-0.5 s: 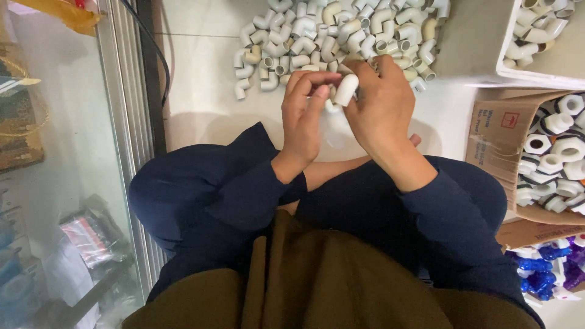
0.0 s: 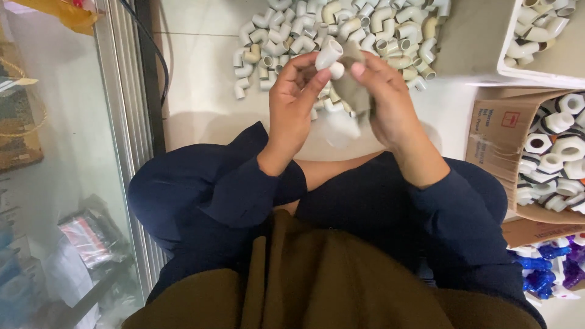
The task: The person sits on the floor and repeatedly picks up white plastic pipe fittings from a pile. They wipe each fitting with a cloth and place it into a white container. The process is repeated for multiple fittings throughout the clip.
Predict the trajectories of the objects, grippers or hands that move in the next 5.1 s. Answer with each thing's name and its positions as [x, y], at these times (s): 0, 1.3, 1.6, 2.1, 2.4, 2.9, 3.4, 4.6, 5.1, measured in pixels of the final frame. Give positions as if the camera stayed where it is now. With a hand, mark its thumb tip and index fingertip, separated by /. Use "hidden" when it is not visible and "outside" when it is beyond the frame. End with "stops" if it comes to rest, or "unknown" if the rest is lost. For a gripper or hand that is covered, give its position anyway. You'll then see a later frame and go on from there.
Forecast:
gray-beige cloth: [353, 84] [362, 92] [408, 60] [396, 51] [372, 59] [365, 63] [382, 52] [360, 73] [361, 84]
white plastic elbow fitting: [329, 56] [333, 70] hidden hidden hidden hidden hidden hidden hidden
white plastic elbow fitting: hidden hidden hidden hidden [336, 96] [352, 79] [338, 74] [333, 76] [341, 79]
left hand: [327, 74]/[320, 57] [334, 77]/[329, 54] [336, 77]/[333, 59] [305, 112]/[307, 104] [335, 103]/[326, 94] [350, 99]/[345, 73] [341, 86]/[337, 64] [331, 82]/[327, 60] [345, 94]/[340, 64]
right hand: [353, 68]/[339, 56] [369, 56]/[348, 85] [428, 23]/[412, 29] [401, 42]/[408, 40] [397, 48]/[380, 39] [383, 53]/[366, 46] [406, 58]/[411, 21] [354, 66]/[356, 76] [342, 88]/[355, 80]

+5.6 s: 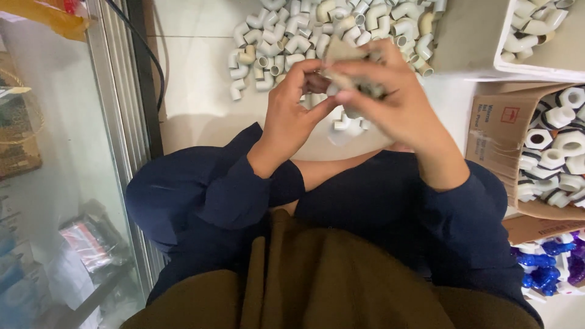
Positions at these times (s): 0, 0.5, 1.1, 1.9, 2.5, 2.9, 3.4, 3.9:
gray-beige cloth: [349, 66] [366, 72] [428, 43] [374, 37] [359, 57] [346, 44] [358, 64] [355, 57]
white plastic elbow fitting: [333, 87] [344, 84] hidden hidden hidden hidden hidden hidden
white plastic elbow fitting: [342, 122] [342, 122] [342, 121] [356, 71] [341, 75] [323, 69] [335, 65] [317, 61]
left hand: [341, 96]/[325, 66] [347, 97]/[323, 58] [319, 128]/[329, 130] [348, 90]/[351, 74] [327, 69]/[332, 59] [333, 77]/[319, 63] [335, 75]/[329, 46] [310, 58]/[306, 54]
right hand: [338, 96]/[331, 64] [345, 87]/[350, 72] [440, 16]/[432, 13] [372, 46]/[363, 33] [337, 83]/[346, 58] [347, 71]/[335, 61] [349, 73]/[345, 61] [349, 59]/[353, 62]

